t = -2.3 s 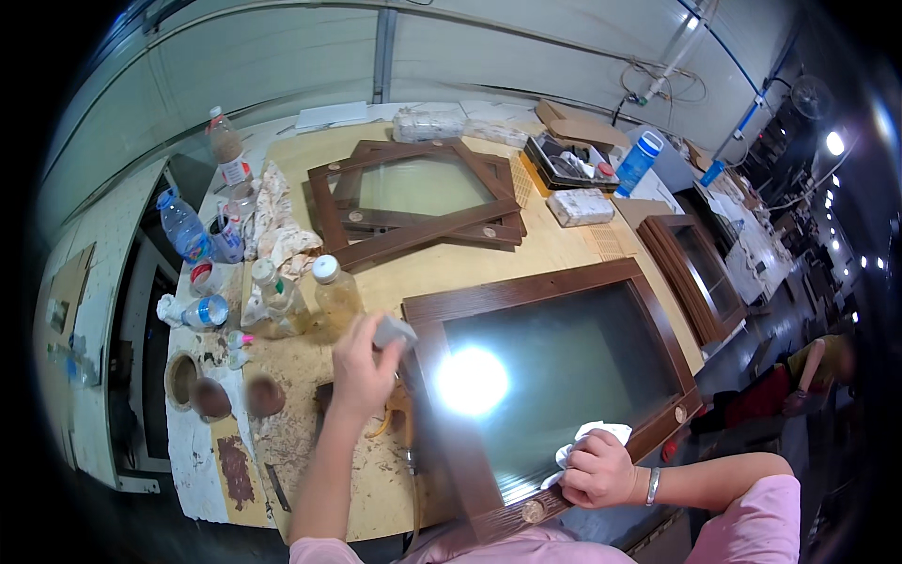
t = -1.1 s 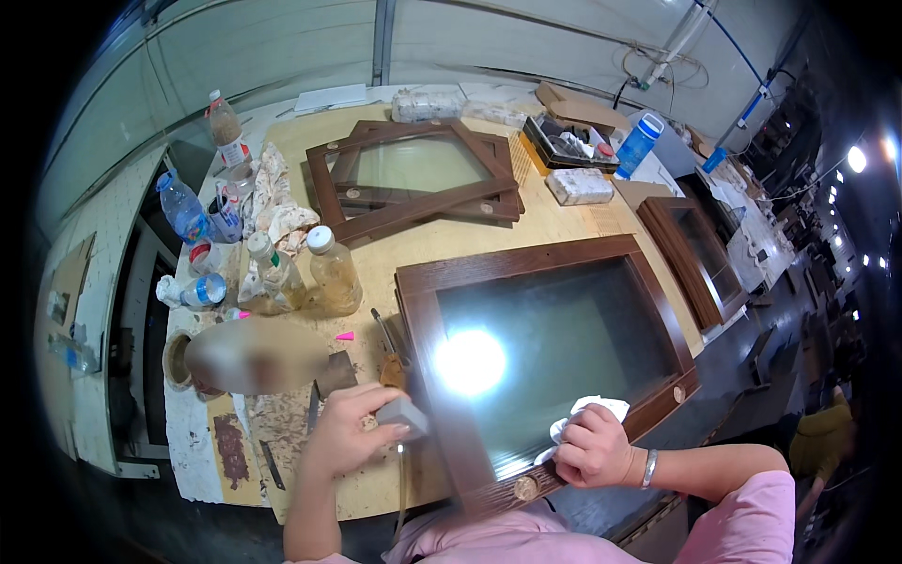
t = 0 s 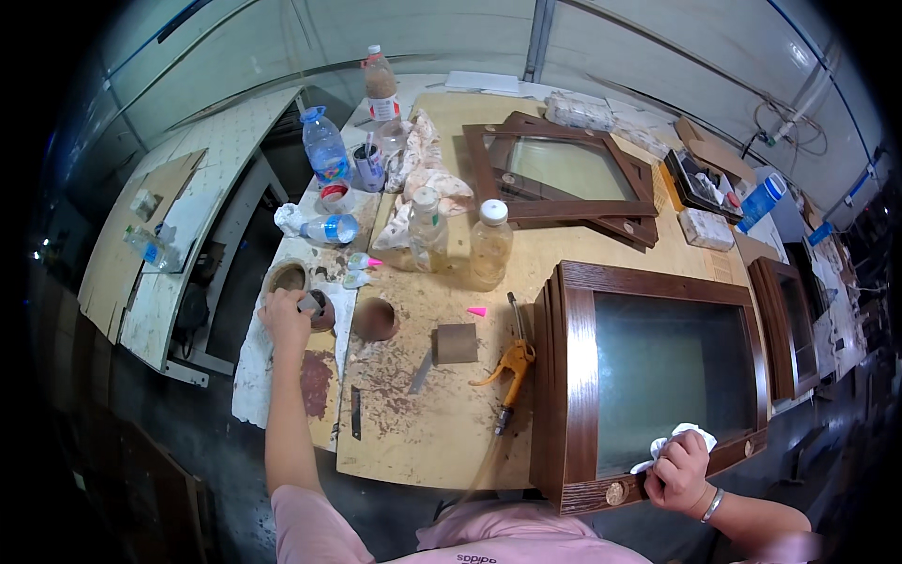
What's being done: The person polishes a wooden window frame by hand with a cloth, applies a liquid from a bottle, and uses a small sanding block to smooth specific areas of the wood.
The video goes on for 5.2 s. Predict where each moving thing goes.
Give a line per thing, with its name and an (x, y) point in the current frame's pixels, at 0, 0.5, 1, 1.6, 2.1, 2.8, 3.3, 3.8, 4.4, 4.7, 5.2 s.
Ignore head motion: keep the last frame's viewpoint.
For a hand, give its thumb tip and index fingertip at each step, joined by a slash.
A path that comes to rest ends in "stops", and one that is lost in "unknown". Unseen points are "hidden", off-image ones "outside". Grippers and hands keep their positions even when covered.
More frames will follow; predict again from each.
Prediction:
grey sanding block: (307, 303) (293, 310) (290, 345) (296, 370) (291, 384) (282, 387) (282, 395) (280, 396) (277, 395) (324, 366) (534, 288)
left hand: (308, 313)/(303, 297) (292, 311)/(286, 304) (284, 346)/(280, 338) (294, 372)/(286, 366) (295, 392)/(284, 383) (290, 395)/(277, 389) (287, 400)/(274, 394) (283, 401)/(270, 396) (265, 399)/(272, 396) (311, 367)/(315, 349) (532, 295)/(529, 270)

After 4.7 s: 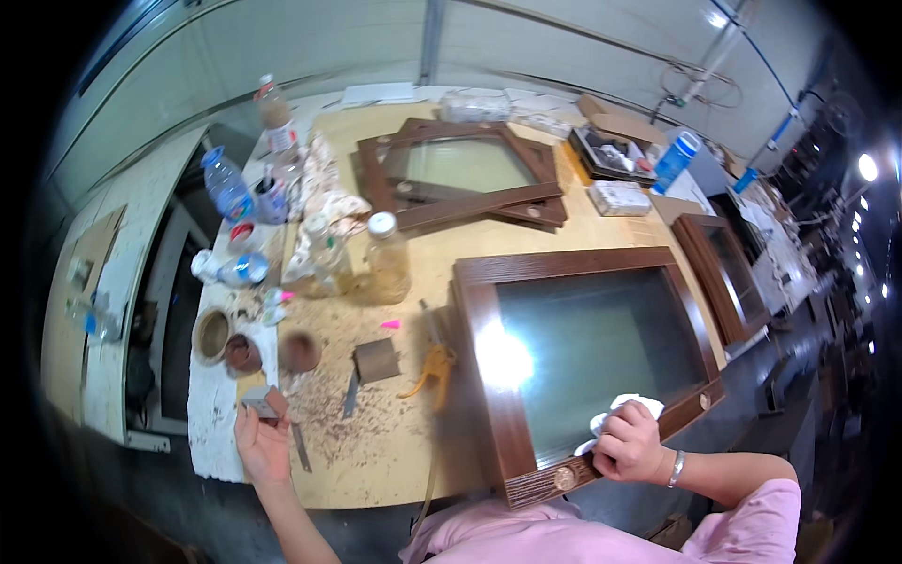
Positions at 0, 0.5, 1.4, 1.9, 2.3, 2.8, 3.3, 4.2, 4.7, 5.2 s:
grey sanding block: (264, 403) (442, 292) (454, 352) (461, 474) (539, 539) (543, 433) (516, 215) (513, 222) (506, 220) (499, 219)
white cloth: (623, 412) (626, 416) (629, 419) (624, 410) (606, 490) (518, 511) (414, 410) (498, 341) (451, 284) (465, 288)
wooden frame with glass pane: (592, 355) (594, 355) (598, 356) (609, 358) (612, 354) (612, 354) (612, 354) (611, 354) stops
left hand: (252, 406)/(253, 388) (441, 299)/(434, 276) (449, 367)/(444, 342) (458, 486)/(447, 463) (533, 560)/(514, 510) (502, 515)/(486, 483) (371, 342)/(378, 327) (476, 323)/(468, 310) (445, 273)/(430, 265) (446, 265)/(436, 251)
right hand: (603, 448)/(607, 446) (595, 457)/(604, 453) (594, 459)/(605, 454) (589, 451)/(600, 447) (557, 547)/(537, 518) (558, 464)/(510, 426) (517, 231)/(531, 224) (516, 243)/(530, 231) (511, 242)/(526, 231) (504, 241)/(520, 229)

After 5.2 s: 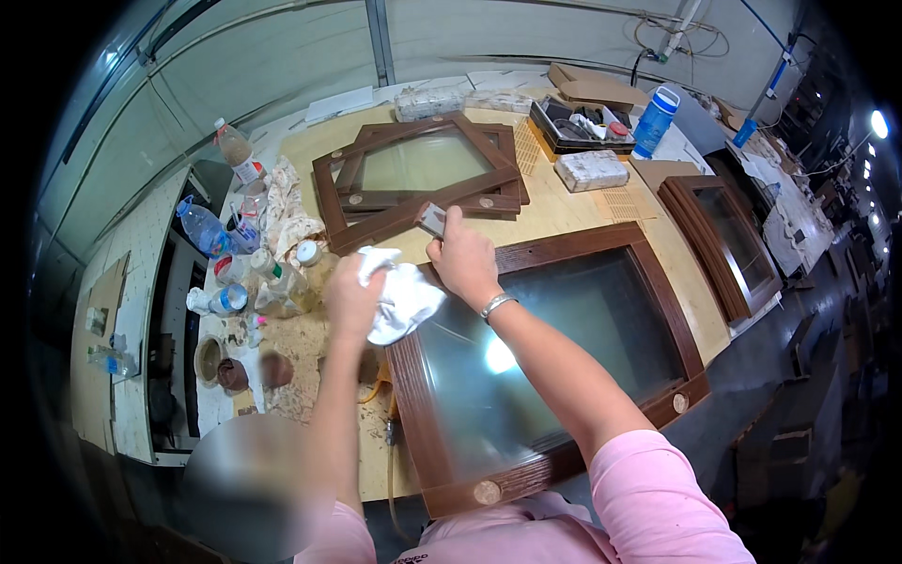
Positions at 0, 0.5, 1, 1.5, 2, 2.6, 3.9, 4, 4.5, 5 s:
grey sanding block: (433, 220) (442, 216) (437, 213) (440, 212) (445, 213) (454, 208) (696, 295) (691, 293) stops
white cloth: (399, 296) (412, 407) (450, 482) (420, 410) (434, 491) (448, 508) (635, 440) (629, 441) (638, 427) (455, 531)
wooden frame with glass pane: (544, 355) (549, 360) (549, 359) (545, 358) (548, 352) (554, 362) (585, 351) (581, 352) (596, 357) (554, 347)
left hand: (376, 277)/(366, 265) (407, 406)/(393, 386) (443, 458)/(422, 439) (449, 418)/(414, 392) (431, 481)/(429, 464) (431, 505)/(427, 502) (628, 459)/(652, 446) (625, 456)/(650, 443) (620, 441)/(642, 425) (376, 500)/(375, 489)
right hand: (441, 241)/(457, 226) (450, 237)/(465, 223) (447, 233)/(462, 218) (448, 232)/(463, 216) (449, 233)/(465, 217) (455, 230)/(469, 212) (686, 308)/(692, 304) (683, 307)/(689, 303) (676, 304)/(681, 299) (679, 303)/(682, 299)

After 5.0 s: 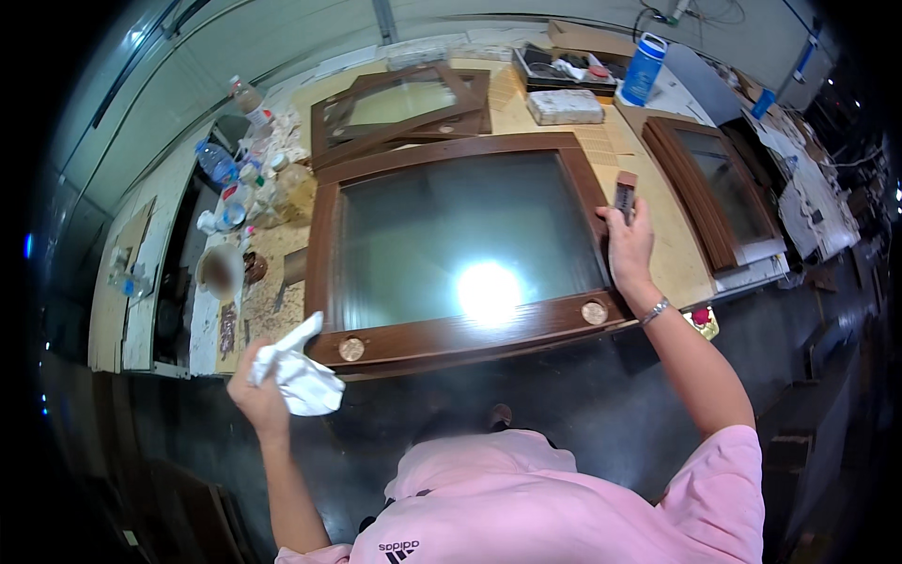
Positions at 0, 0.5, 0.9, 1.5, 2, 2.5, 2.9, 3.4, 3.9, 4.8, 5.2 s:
grey sanding block: (624, 195) (638, 200) (652, 206) (648, 205) (597, 191) (587, 195) (588, 195) (587, 197) (585, 198) (570, 200) (574, 198)
white cloth: (300, 374) (265, 327) (293, 292) (293, 292) (293, 292) (293, 292) (293, 292) (293, 292) hidden hidden hidden
wooden frame with glass pane: (462, 243) (469, 245) (488, 257) (483, 260) (447, 243) (453, 246) (454, 244) (459, 241) (470, 237) (491, 226) (511, 223)
thin metal scraper blade: (279, 298) (279, 298) (278, 303) (275, 309) (281, 371) (395, 363) (384, 368) (466, 359) (454, 351) (574, 331) (625, 333)
left hand: (273, 359)/(272, 346) (260, 300)/(248, 306) (299, 284)/(297, 275) (271, 317)/(274, 315) (288, 378)/(286, 375) (389, 378)/(384, 368) (389, 379)/(385, 369) (441, 379)/(448, 367) (451, 375)/(457, 363) (560, 356)/(576, 341) (600, 346)/(617, 331)
right hand: (607, 207)/(616, 206) (624, 210)/(628, 202) (640, 217)/(645, 200) (637, 216)/(641, 198) (594, 210)/(587, 199) (582, 214)/(572, 206) (583, 217)/(575, 208) (582, 217)/(571, 207) (577, 220)/(572, 210) (565, 222)/(570, 224) (569, 218)/(570, 224)

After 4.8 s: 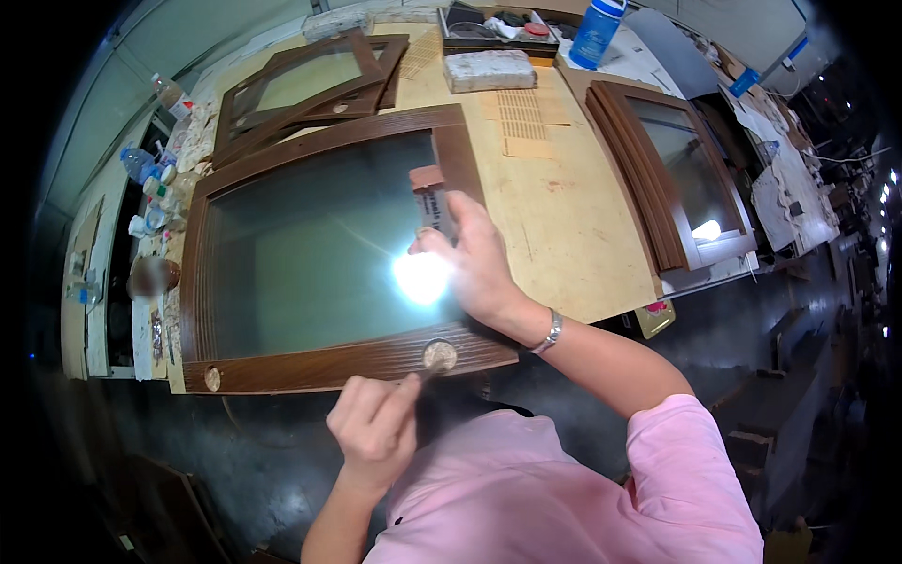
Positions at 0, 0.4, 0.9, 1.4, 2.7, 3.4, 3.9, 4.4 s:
grey sanding block: (433, 202) (436, 199) (428, 200) (419, 172) (425, 170) (427, 168) (435, 168) (441, 169)
wooden frame with glass pane: (324, 245) (342, 243) (340, 244) (340, 245) (348, 245) (349, 246) (343, 245) (340, 246)
thin metal scraper blade: (431, 369) (499, 376) (511, 371) (495, 359) (509, 368) (436, 378) (393, 382) (342, 411)
left hand: (410, 398)/(423, 388) (462, 391)/(479, 378) (470, 390)/(485, 379) (480, 386)/(486, 377) (471, 372)/(484, 366) (432, 384)/(416, 375) (395, 387)/(375, 387) (352, 397)/(341, 414)
right hand: (421, 233)/(437, 231) (423, 229)/(433, 233) (420, 230)/(432, 230) (415, 202)/(431, 192) (417, 197)/(434, 197) (418, 196)/(437, 200) (424, 195)/(436, 199) (425, 193)/(437, 197)

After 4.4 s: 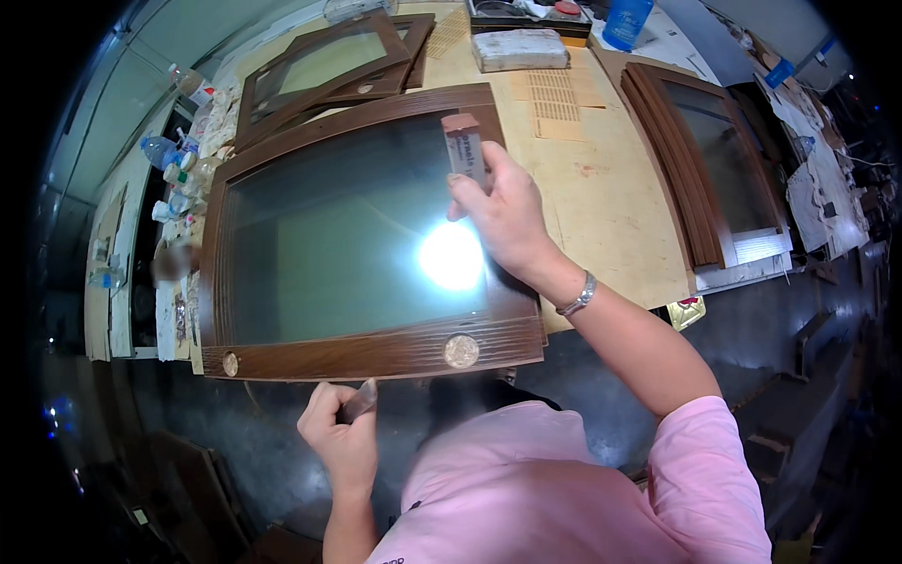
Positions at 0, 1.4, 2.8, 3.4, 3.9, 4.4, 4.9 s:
grey sanding block: (465, 151) (474, 149) (489, 147) (485, 149) (475, 149) (470, 149) (459, 148)
wooden frame with glass pane: (358, 233) (340, 237) (328, 245) (332, 242) (335, 244) (336, 242) (346, 236)
thin metal scraper blade: (359, 400) (297, 387) (216, 384) (228, 381) (382, 405) (422, 410) (515, 411)
left hand: (370, 386)/(358, 403) (316, 377)/(326, 389) (228, 374)/(232, 384) (238, 372)/(222, 368) (366, 390)/(350, 365) (401, 393)/(381, 363) (475, 396)/(490, 358)
right hand: (447, 176)/(461, 181) (459, 182)/(464, 170) (482, 178)/(475, 166) (476, 177)/(474, 165) (465, 180)/(466, 169) (459, 178)/(462, 171) (446, 179)/(456, 170)

